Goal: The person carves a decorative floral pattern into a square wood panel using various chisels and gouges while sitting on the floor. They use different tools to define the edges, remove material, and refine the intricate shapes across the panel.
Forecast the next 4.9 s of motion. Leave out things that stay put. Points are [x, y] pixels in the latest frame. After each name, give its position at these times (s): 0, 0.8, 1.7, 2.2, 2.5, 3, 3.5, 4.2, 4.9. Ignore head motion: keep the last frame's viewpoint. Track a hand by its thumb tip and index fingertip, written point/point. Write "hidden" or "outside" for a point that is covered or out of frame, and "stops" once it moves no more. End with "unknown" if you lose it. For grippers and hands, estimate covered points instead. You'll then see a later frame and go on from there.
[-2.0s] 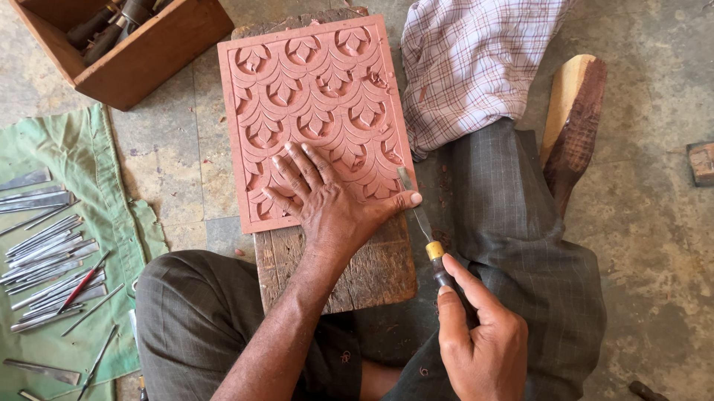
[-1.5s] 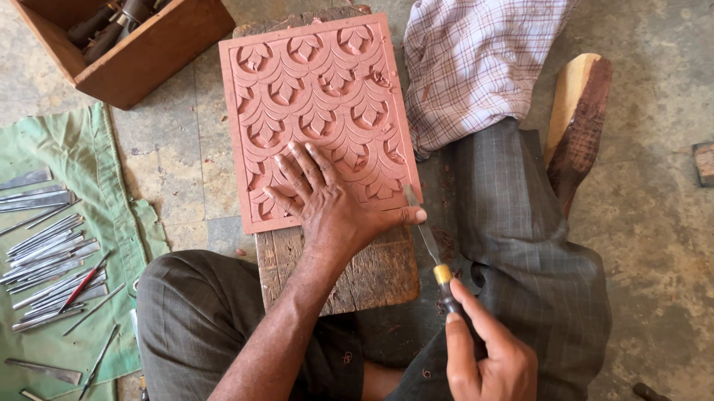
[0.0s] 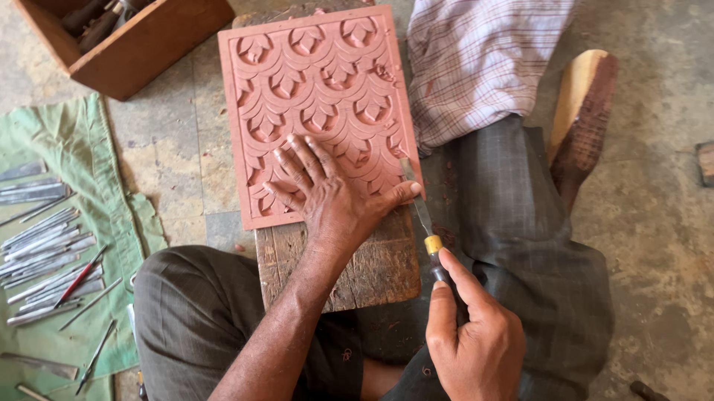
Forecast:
dark-handled chisel with brass ferrule: [433, 244] [465, 268] [436, 265] [435, 261] [445, 279] [432, 257] [437, 270] [437, 268] [433, 256]
left hand: [415, 199]/[306, 142] [414, 221]/[308, 167] [417, 217]/[308, 164] [415, 213]/[307, 164] [418, 226]/[311, 166] [413, 210]/[308, 165] [415, 221]/[310, 163] [415, 218]/[309, 164] [413, 207]/[305, 163]
right hand: [445, 288]/[449, 256] [473, 322]/[477, 285] [447, 309]/[449, 276] [449, 304]/[450, 273] [461, 323]/[459, 288] [446, 297]/[446, 266] [451, 315]/[450, 278] [450, 311]/[449, 278] [446, 294]/[448, 263]

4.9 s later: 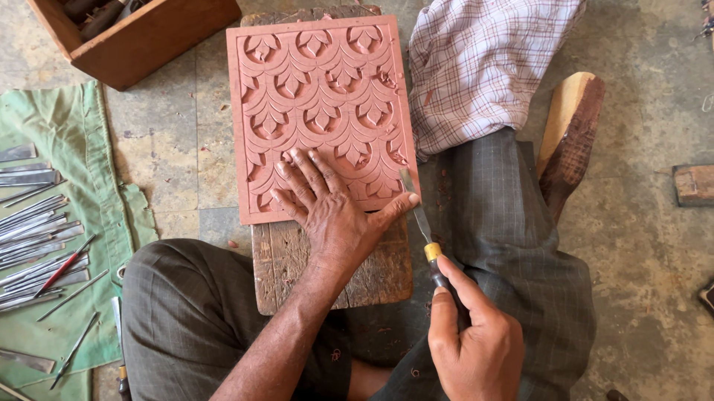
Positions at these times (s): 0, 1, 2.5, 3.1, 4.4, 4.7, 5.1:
pink carved square wood panel: [322, 119] [322, 119] [322, 119] [322, 119] [322, 119] [322, 119] [313, 107]
low worn wooden stool: [330, 250] [330, 250] [330, 250] [330, 250] [330, 250] [330, 250] [293, 238]
dark-handled chisel with brass ferrule: [433, 251] [436, 255] [534, 263] [533, 278] [516, 113] outside [388, 10]
left hand: [413, 204]/[307, 156] [412, 210]/[311, 157] [440, 365]/[438, 324] [395, 351]/[390, 304] [300, 271]/[270, 248] [307, 267]/[277, 243] [277, 246]/[252, 231]
right hand: [444, 288]/[446, 258] [449, 292]/[449, 261] [535, 318]/[548, 284] [521, 319]/[532, 293] [485, 125]/[486, 146] outside [367, 25]/[378, 29]

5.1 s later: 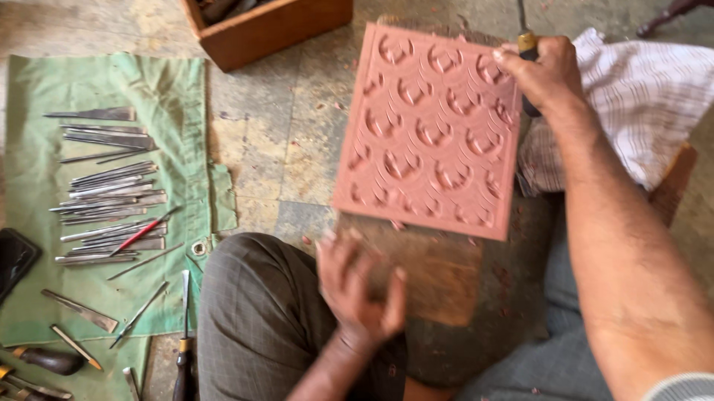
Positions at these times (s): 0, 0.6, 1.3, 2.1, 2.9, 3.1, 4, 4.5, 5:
pink carved square wood panel: [433, 129] [461, 145] [469, 224] [448, 278] [433, 286] stops
low worn wooden stool: [418, 265] [356, 246] [325, 207] [343, 202] [321, 211] stops
dark-handled chisel with brass ferrule: [527, 43] [601, 123] [573, 330] outside outside outside [430, 365] [424, 365] [420, 362]
left hand: [394, 268]/[375, 250] [308, 172]/[282, 159] [321, 108]/[297, 94] [326, 147]/[318, 152] [320, 353]/[330, 356] [313, 337]/[331, 350] [358, 324]/[331, 298] [357, 314]/[336, 297] [354, 311]/[337, 295]
right hand: [501, 54]/[508, 59] [569, 125]/[582, 144] [542, 317]/[557, 324] outside outside/[408, 395] outside/[417, 392] [443, 388]/[441, 357] [436, 384]/[431, 363] [434, 381]/[431, 360]

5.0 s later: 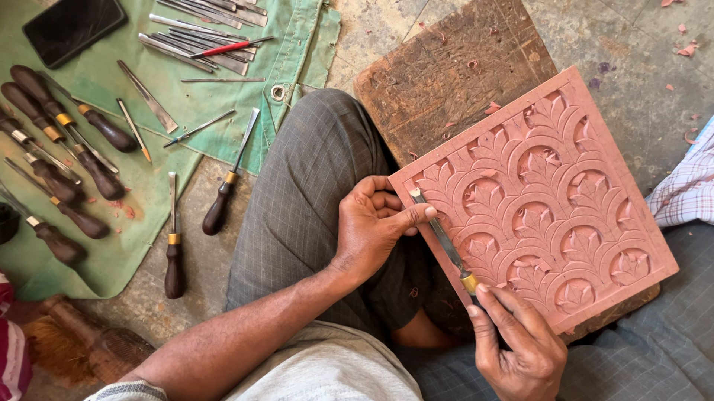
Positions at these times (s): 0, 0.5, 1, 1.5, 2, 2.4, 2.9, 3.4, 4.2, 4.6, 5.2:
pink carved square wood panel: [534, 215] [535, 216] [533, 213] [533, 213] [532, 211] [534, 212] [529, 211] [532, 213] [539, 243] stops
dark-handled chisel with brass ferrule: [470, 283] [466, 275] [477, 281] [465, 284] [459, 271] [466, 282] [460, 270] [460, 276] [449, 329] [382, 231] [358, 156]
left hand: [426, 207]/[410, 186] [423, 200]/[410, 189] [394, 173]/[401, 188] [424, 207]/[410, 185] [414, 196]/[408, 182] [387, 167]/[402, 185] [419, 195]/[407, 182] [417, 199]/[408, 180] [400, 323]/[430, 282] [380, 274]/[381, 253] [394, 183]/[385, 162]
right hand: [474, 304]/[485, 286] [469, 298]/[481, 278] [481, 305]/[494, 284] [466, 305]/[476, 287] [464, 295]/[475, 276] [470, 305]/[483, 285] [464, 294]/[475, 276] [463, 298]/[474, 280] [467, 360]/[472, 339] [547, 369]/[598, 367] [444, 364]/[462, 349]

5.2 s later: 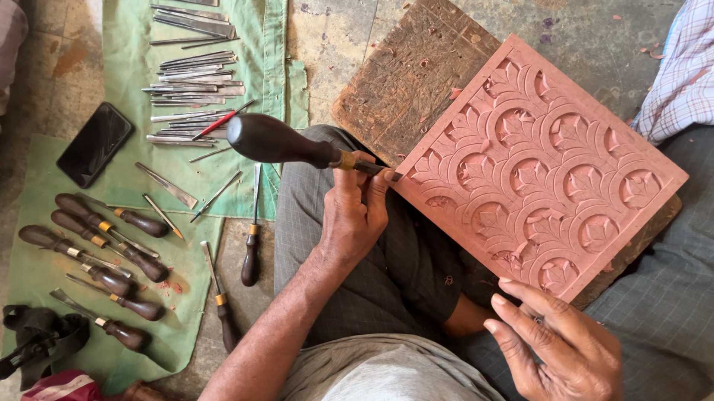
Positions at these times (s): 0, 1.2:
left hand: [385, 173]/[370, 157] [399, 194]/[401, 180]
right hand: [488, 320]/[498, 299] [204, 209]/[320, 214]

